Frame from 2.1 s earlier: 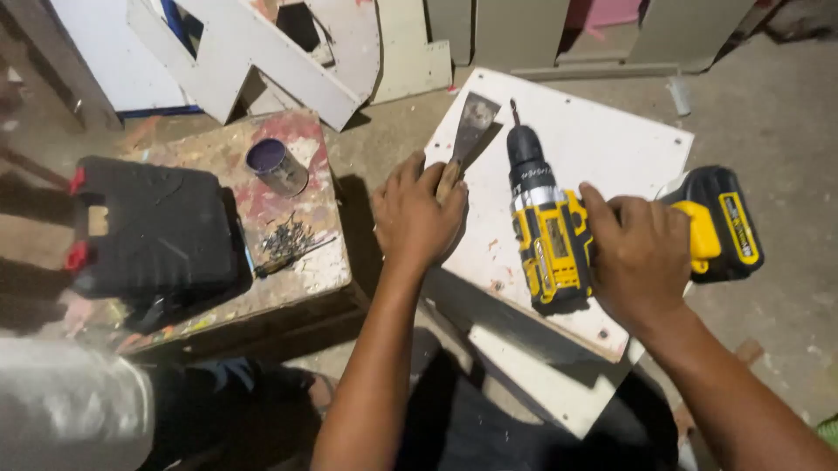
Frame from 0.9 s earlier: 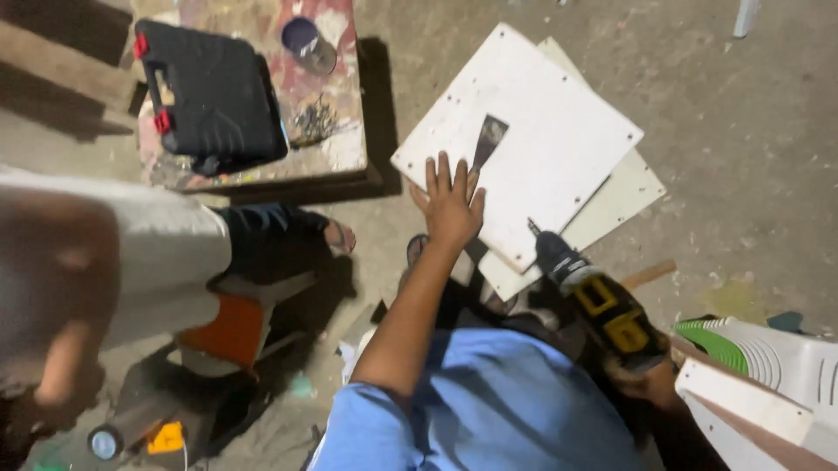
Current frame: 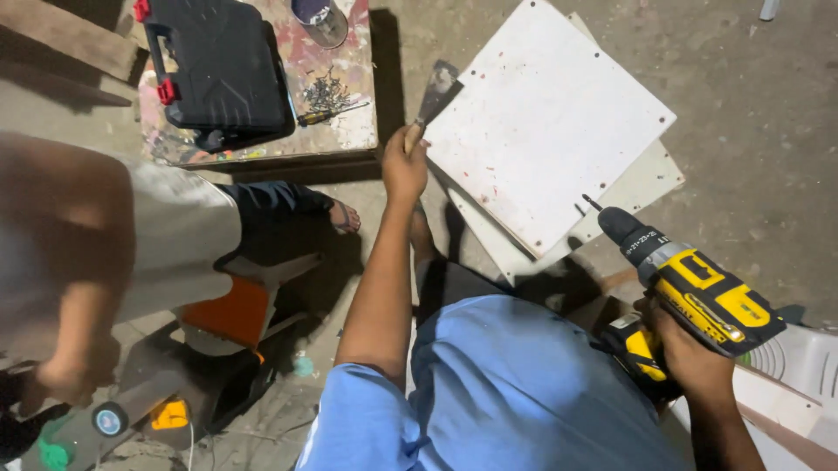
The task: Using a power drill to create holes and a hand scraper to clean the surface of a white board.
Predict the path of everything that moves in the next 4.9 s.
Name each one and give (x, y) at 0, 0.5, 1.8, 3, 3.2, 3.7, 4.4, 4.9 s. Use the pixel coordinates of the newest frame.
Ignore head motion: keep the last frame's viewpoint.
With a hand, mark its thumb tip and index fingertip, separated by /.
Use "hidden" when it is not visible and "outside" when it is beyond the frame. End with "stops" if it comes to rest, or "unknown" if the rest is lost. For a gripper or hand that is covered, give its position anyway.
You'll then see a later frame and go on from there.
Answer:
yellow and black cordless drill: (687, 298) (700, 316) (686, 270) (616, 277) (609, 283) (605, 287) (663, 237) (676, 187)
wooden-handled metal scraper: (429, 109) (537, 209) (408, 108) (530, 167) stops
left hand: (422, 141)/(413, 127) (535, 237)/(511, 230) (433, 142)/(401, 130) (557, 238)/(564, 201) (548, 245)/(559, 209) (556, 249)/(570, 205) (563, 237)/(567, 198) (564, 236)/(569, 194)
right hand: (650, 305)/(653, 295) (668, 325)/(664, 316) (653, 283)/(660, 251) (606, 310)/(633, 258) (604, 308)/(630, 262) (605, 312)/(626, 265) (650, 262)/(661, 253) (681, 226)/(692, 231)

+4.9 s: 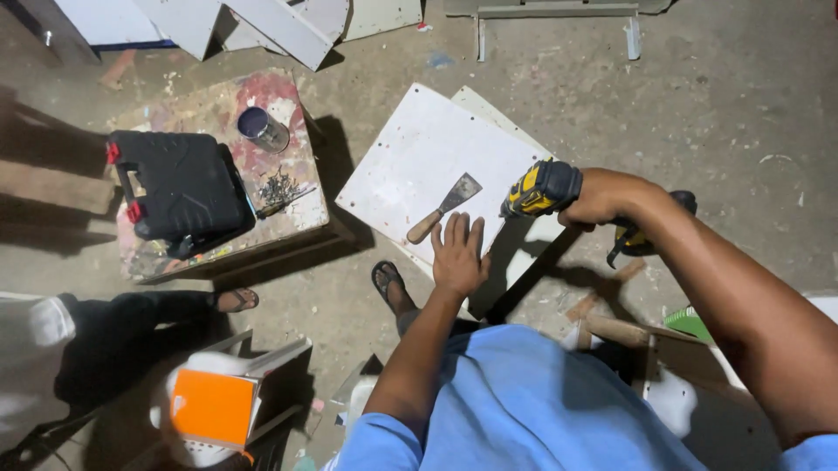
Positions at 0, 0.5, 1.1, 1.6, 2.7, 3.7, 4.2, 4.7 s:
yellow and black cordless drill: (547, 191) (534, 195) (543, 192) (535, 189) (539, 191) (534, 183) stops
right hand: (561, 221)/(575, 223) (541, 224)/(559, 215) (558, 215)/(576, 218) (548, 212)/(564, 214) (522, 217)/(550, 213) (547, 205)/(561, 209) (538, 199)/(551, 208) (549, 210)/(565, 215)

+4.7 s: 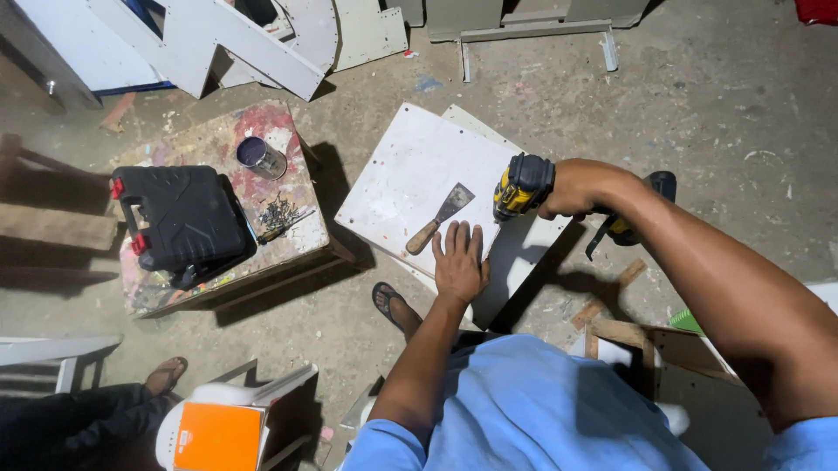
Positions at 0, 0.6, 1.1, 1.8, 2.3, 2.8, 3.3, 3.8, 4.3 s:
yellow and black cordless drill: (528, 186) (534, 190) (533, 189) (582, 128) (570, 129) (573, 128) (570, 129) (560, 124) (561, 126)
left hand: (485, 261)/(479, 228) (502, 243)/(489, 220) (499, 229)/(494, 218) (500, 209)/(487, 218) (485, 229)/(482, 228) (484, 236)/(484, 229) stops
right hand: (542, 209)/(558, 213) (543, 217)/(560, 213) (542, 223)/(561, 208) (588, 164)/(603, 167) (572, 166)/(586, 167) (575, 161)/(584, 163) (579, 162)/(587, 164) (568, 156)/(579, 159) (569, 153)/(579, 158)

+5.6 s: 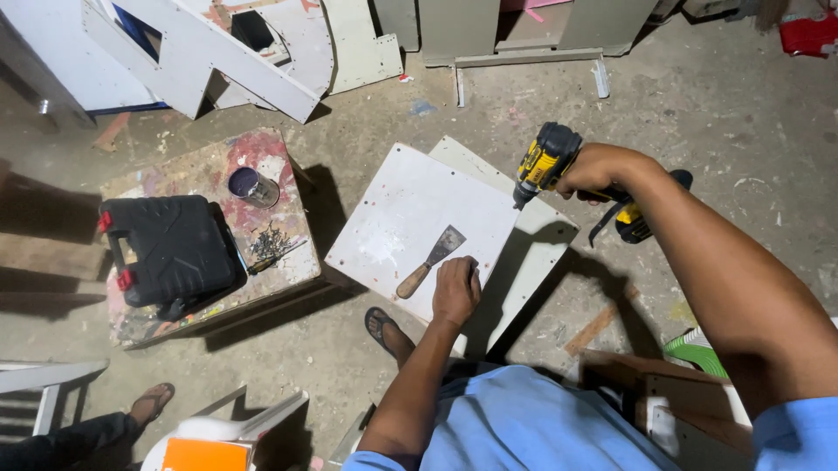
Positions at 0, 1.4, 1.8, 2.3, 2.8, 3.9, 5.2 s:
yellow and black cordless drill: (550, 161) (551, 167) (544, 164) (549, 166) (548, 163) (585, 186) (570, 238)
left hand: (474, 272)/(474, 266) (475, 273)/(474, 266) (476, 271)/(476, 265) (475, 270)/(475, 263) (476, 272)/(477, 263) (476, 267)/(473, 263) (491, 265)/(492, 261)
right hand: (563, 193)/(570, 191) (562, 195)/(573, 198) (540, 182)/(572, 180) (542, 201)/(570, 198) (557, 190)/(569, 194) (580, 226)/(583, 219) (569, 271)/(570, 271)

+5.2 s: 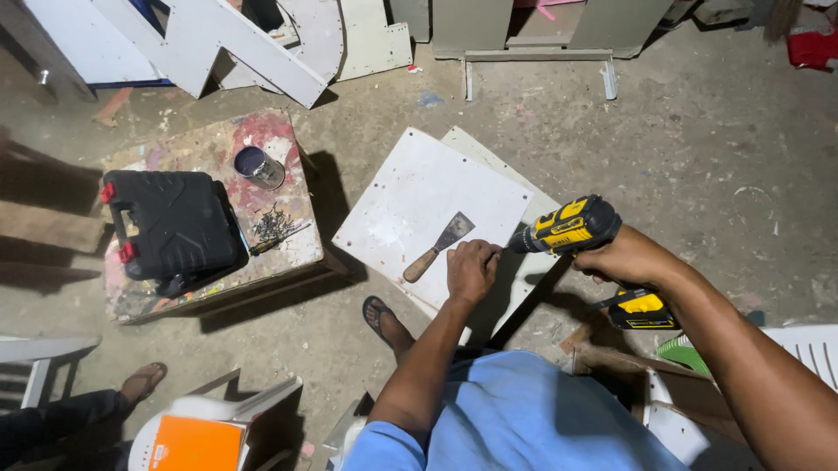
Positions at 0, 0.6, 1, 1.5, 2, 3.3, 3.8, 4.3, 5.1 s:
yellow and black cordless drill: (579, 232) (573, 233) (567, 238) (554, 239) (533, 240) (519, 258) (584, 234) (724, 339) (559, 201)
left hand: (497, 256)/(498, 252) (496, 258)/(496, 255) (494, 257)/(497, 254) (486, 263)/(489, 243) (489, 264)/(492, 246) (474, 259)/(484, 248) (472, 259)/(481, 245) (493, 274)/(487, 266) (389, 269)/(354, 252)
right hand: (577, 264)/(577, 264) (566, 261)/(568, 261) (558, 262)/(565, 255) (547, 264)/(564, 249) (523, 264)/(553, 252) (523, 273)/(544, 258) (570, 266)/(586, 256) (686, 351)/(688, 369) (519, 215)/(527, 218)

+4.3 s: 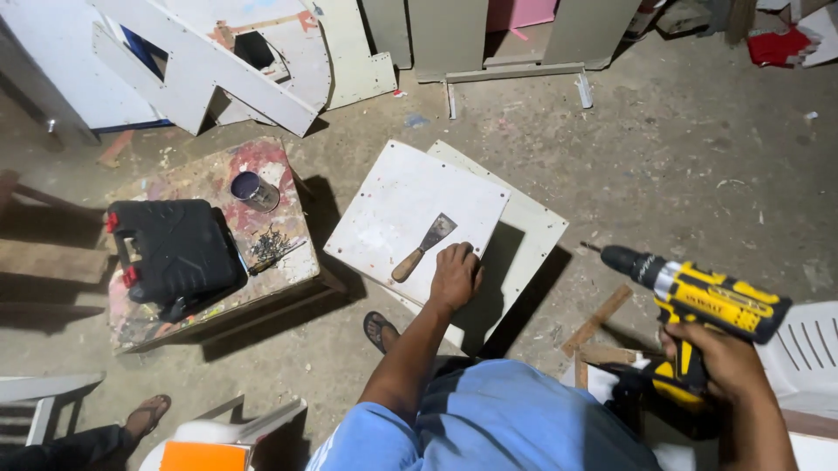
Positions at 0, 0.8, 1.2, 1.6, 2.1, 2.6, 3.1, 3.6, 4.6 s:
yellow and black cordless drill: (700, 307) (534, 192) (506, 158) (532, 182) (589, 230) (581, 182) (581, 187) (576, 178) (560, 156)
white square board stand: (418, 225) (425, 233) (427, 241) (430, 233) (457, 234) stops
left hand: (481, 269)/(475, 262) (382, 272)/(348, 258) (352, 260)/(326, 253) (349, 236)/(330, 224) (372, 204)/(363, 190) (500, 258)/(490, 232) (517, 281)/(511, 244) stops
right hand: (668, 323)/(671, 340) (499, 208)/(507, 212) (496, 172)/(491, 174) (522, 192)/(515, 198) (574, 243)/(556, 246) (563, 202)/(564, 198) (572, 210)/(570, 207) (564, 202)/(565, 198) (588, 164)/(579, 165)

